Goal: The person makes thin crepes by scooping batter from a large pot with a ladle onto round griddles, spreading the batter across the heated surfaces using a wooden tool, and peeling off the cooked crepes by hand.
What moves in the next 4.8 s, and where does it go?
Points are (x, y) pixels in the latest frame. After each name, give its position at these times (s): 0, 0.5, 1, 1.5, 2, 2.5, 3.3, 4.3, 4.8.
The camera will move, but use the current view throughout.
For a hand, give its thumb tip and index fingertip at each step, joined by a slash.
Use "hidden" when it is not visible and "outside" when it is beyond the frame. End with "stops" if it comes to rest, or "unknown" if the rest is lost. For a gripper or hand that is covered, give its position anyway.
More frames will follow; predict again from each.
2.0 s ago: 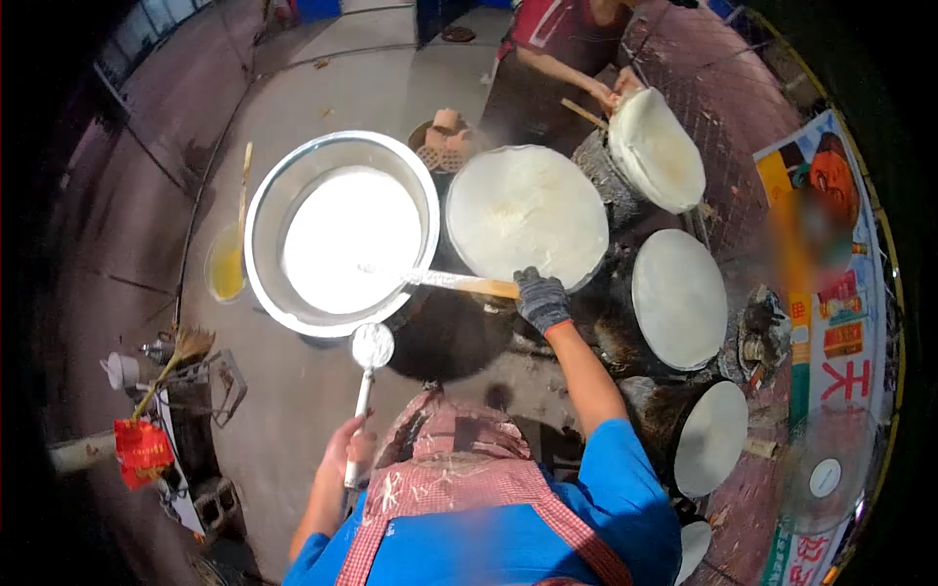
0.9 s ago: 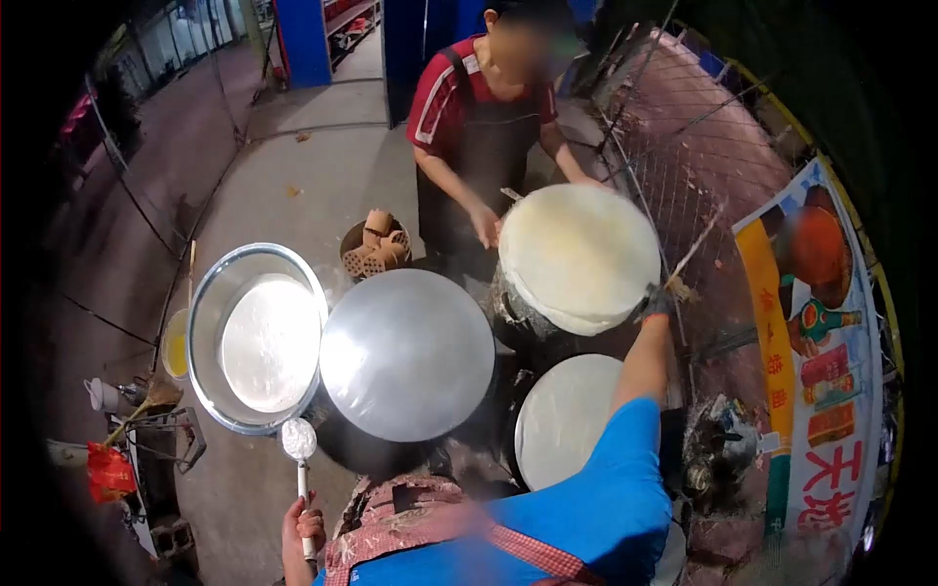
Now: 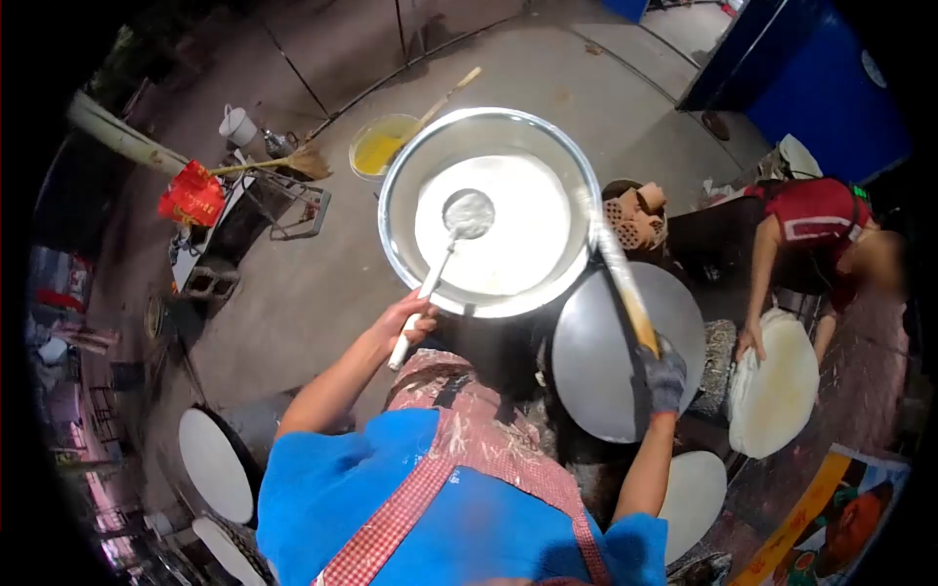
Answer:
metal ladle with white handle: (443, 261) (418, 240) (401, 207) (360, 119) (488, 280) (655, 381) (620, 303) (535, 298) (503, 290)
long flat wooden spreader: (620, 274) (459, 254) (461, 274) (481, 210) (516, 370) (644, 462) (660, 363) (645, 358) (682, 399)
left hand: (427, 300)/(433, 293) (413, 253)/(415, 247) (397, 204)/(400, 210) (328, 168)/(347, 162) (458, 279)/(447, 290) (620, 396)/(630, 387) (559, 316)/(594, 296) (468, 324)/(496, 300) (450, 338)/(465, 303)
right hand: (649, 345)/(653, 339) (481, 285)/(501, 291) (463, 323)/(483, 329) (478, 300)/(491, 300) (496, 430)/(509, 430) (562, 525)/(580, 524) (611, 407)/(605, 408) (610, 432)/(611, 423) (649, 435)/(646, 429)

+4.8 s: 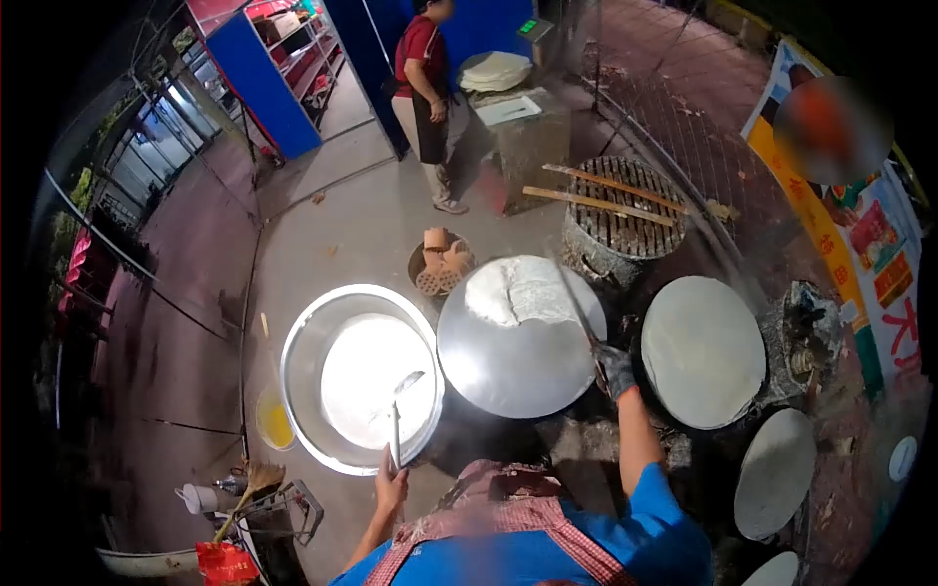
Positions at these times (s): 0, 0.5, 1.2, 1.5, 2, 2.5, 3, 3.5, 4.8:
metal ladle with white handle: (394, 415) (390, 447) (387, 461) (382, 474) (382, 492) (355, 480) (342, 510) (363, 512) (402, 494)
long flat wooden spreader: (576, 308) (505, 325) (526, 326) (526, 312) (509, 318) (584, 430) (523, 416) (491, 417) (560, 360)
left hand: (405, 472)/(388, 446) (411, 497)/(390, 476) (415, 507)/(393, 488) (414, 517)/(389, 500) (416, 533)/(391, 519) (371, 527)/(357, 507) (353, 547)/(348, 526) (369, 549)/(369, 529) (405, 528)/(404, 521)
right hand: (594, 352)/(588, 352) (566, 356)/(564, 362) (577, 354)/(574, 358) (575, 334)/(569, 331) (560, 322)/(558, 333) (591, 488)/(593, 481) (527, 473)/(535, 472) (523, 467)/(535, 455) (579, 408)/(583, 403)

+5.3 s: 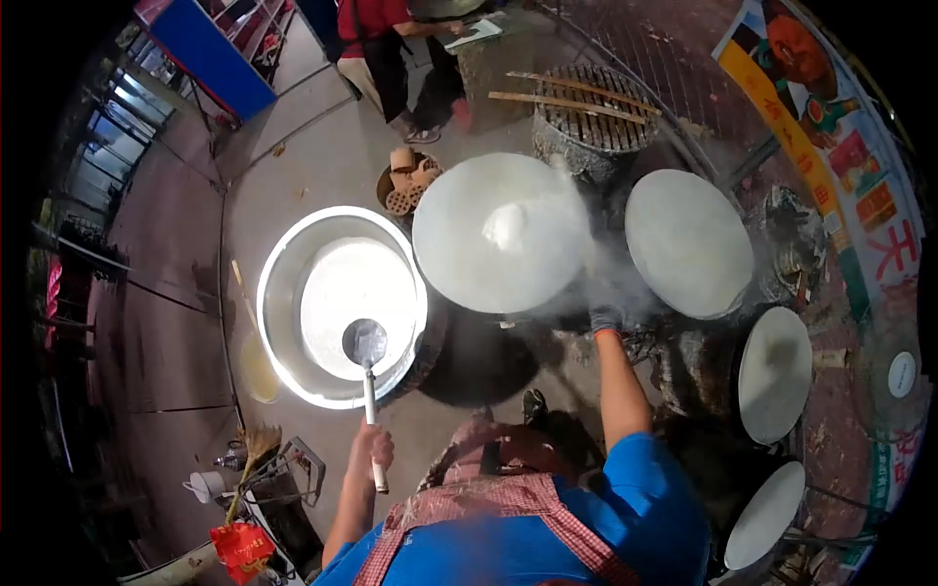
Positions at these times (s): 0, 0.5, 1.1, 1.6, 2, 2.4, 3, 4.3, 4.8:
metal ladle with white handle: (369, 388) (409, 293) (427, 351) (563, 400) (659, 409) (654, 395) (637, 386) (523, 396) (513, 391)
long flat wooden spreader: (583, 234) (572, 268) (508, 312) (708, 384) (741, 491) (742, 357) (857, 316) (681, 30) (603, 192)
thin round crepe: (775, 375) (775, 375) (775, 375) (775, 375) (775, 375) (775, 375) (808, 382) (587, 64) (594, 102)
left hand: (377, 424)/(375, 426) (424, 317)/(418, 325) (425, 383)/(420, 384) (537, 423)/(552, 420) (640, 424)/(651, 425) (631, 414)/(638, 413) (620, 409)/(610, 416) (537, 427)/(537, 412) (518, 426)/(524, 413)
right hand: (587, 286)/(594, 279) (595, 324)/(601, 318) (544, 395)/(558, 372) (676, 453)/(678, 461) (696, 536)/(694, 540) (726, 423)/(738, 422) (836, 403)/(837, 409) (656, 58)/(655, 65) (649, 250)/(661, 244)

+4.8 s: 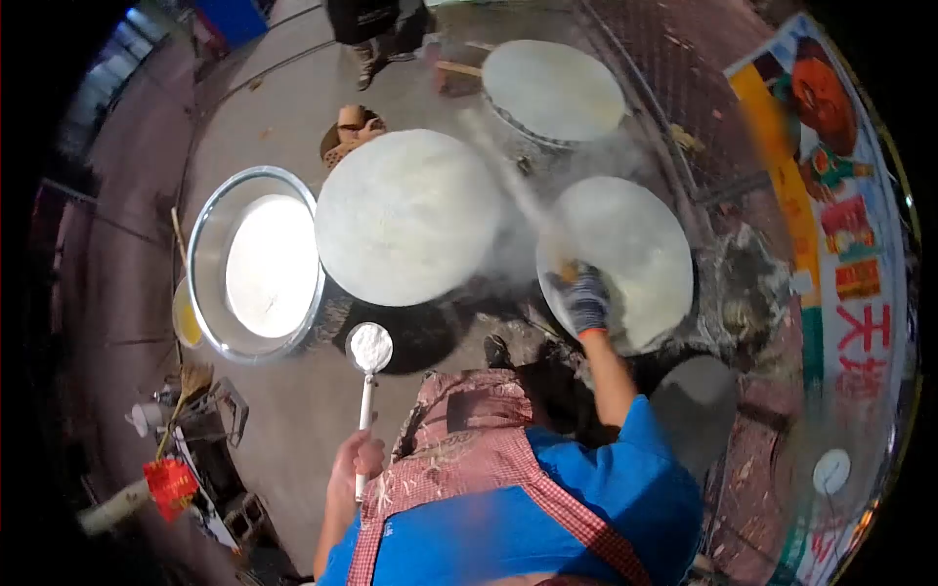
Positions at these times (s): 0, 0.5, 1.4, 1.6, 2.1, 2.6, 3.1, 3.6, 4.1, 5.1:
metal ladle with white handle: (366, 396) (350, 412) (367, 381) (365, 387) (421, 392) (358, 384) (244, 328) (258, 316) (59, 328) (565, 507)
long flat wooden spreader: (520, 193) (681, 130) (504, 210) (602, 248) (654, 291) (554, 237) (264, 299) (273, 306) (139, 242) (553, 523)
thin round crepe: (619, 264) (660, 243) (623, 263) stops
left hand: (364, 431)/(374, 419) (349, 439)/(348, 449) (357, 421)/(365, 405) (353, 425)/(358, 411) (407, 428)/(403, 423) (355, 413)/(360, 418) (252, 336)/(255, 336) (260, 320)/(267, 326) (75, 357)/(78, 333) (544, 500)/(554, 516)
right hand: (558, 269)/(577, 264) (703, 224)/(716, 223) (556, 293)/(573, 284) (603, 330)/(620, 317) (647, 355)/(656, 346) (578, 328)/(580, 323) (289, 291)/(297, 284) (297, 322)/(308, 303) (193, 306)/(195, 287) (530, 570)/(532, 566)

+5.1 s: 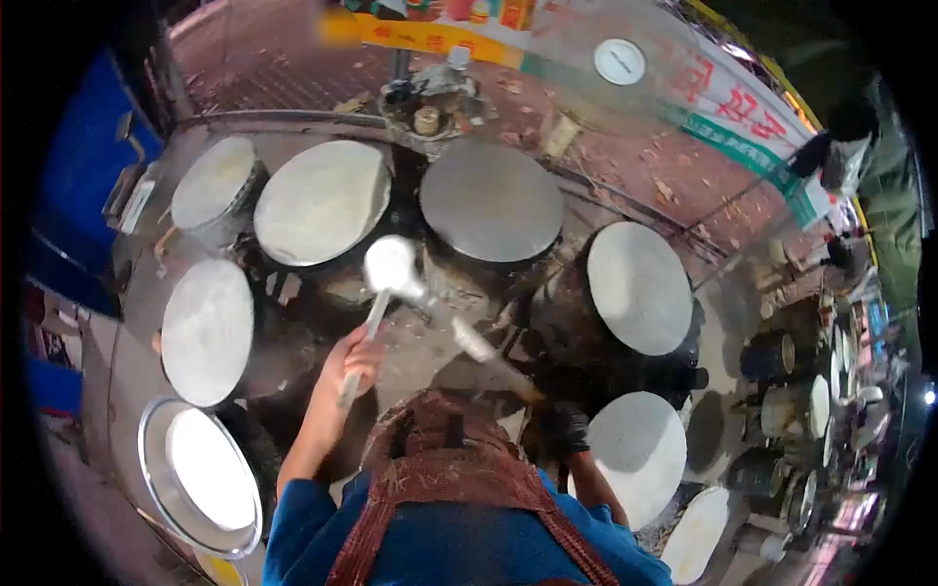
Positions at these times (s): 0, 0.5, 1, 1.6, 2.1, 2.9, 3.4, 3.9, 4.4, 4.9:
metal ladle with white handle: (375, 314) (493, 174) (480, 109) (397, 211) (397, 218) (371, 284) (364, 297) (351, 319) (345, 323) (312, 328)
long flat wooden spreader: (495, 363) (544, 220) (537, 202) (557, 212) (490, 182) (511, 207) (506, 179) (464, 190) (472, 212) (455, 235)
left hand: (360, 329)/(374, 327) (483, 202)/(484, 182) (458, 157)/(460, 126) (374, 257)/(376, 227) (383, 269)/(380, 238) (382, 323)/(376, 315) (383, 334)/(376, 322) (367, 362)/(358, 352) (363, 368)/(357, 354) (314, 370)/(312, 355)
right hand: (546, 413)/(546, 410) (554, 291)/(558, 290) (528, 259)/(529, 257) (520, 251)/(526, 247) (527, 236)/(528, 235) (552, 235)/(551, 237) (557, 226)/(557, 228) (556, 215)/(556, 217) (552, 211)/(553, 213) (480, 314)/(487, 312)

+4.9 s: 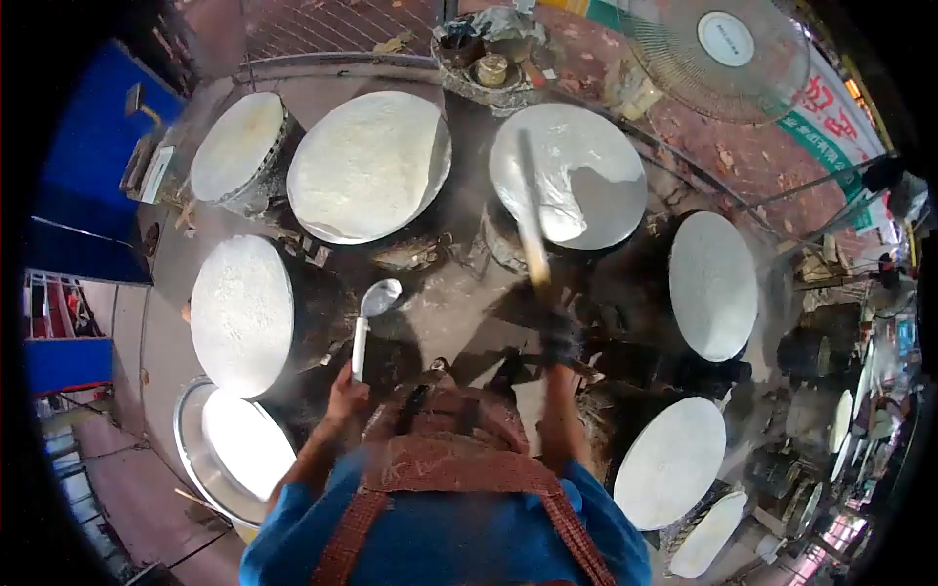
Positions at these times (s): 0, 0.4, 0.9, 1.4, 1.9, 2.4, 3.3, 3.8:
metal ladle with white handle: (362, 330) (351, 355) (383, 333) (442, 312) (405, 315) (418, 273) (460, 244) (332, 318)
long flat wooden spreader: (529, 217) (537, 236) (557, 225) (635, 182) (649, 213) (600, 186) (535, 203) (491, 151)
left hand: (367, 381)/(363, 359) (351, 408)/(350, 378) (379, 396)/(383, 369) (438, 372)/(438, 343) (407, 366)/(409, 353) (416, 318)/(414, 315) (454, 272)/(468, 274) (331, 355)/(348, 336)
right hand: (554, 313)/(560, 309) (543, 311)/(548, 303) (569, 298)/(575, 287) (634, 252)/(636, 253) (617, 276)/(614, 272) (637, 256)/(634, 258) (574, 314)/(584, 299) (508, 247)/(509, 239)

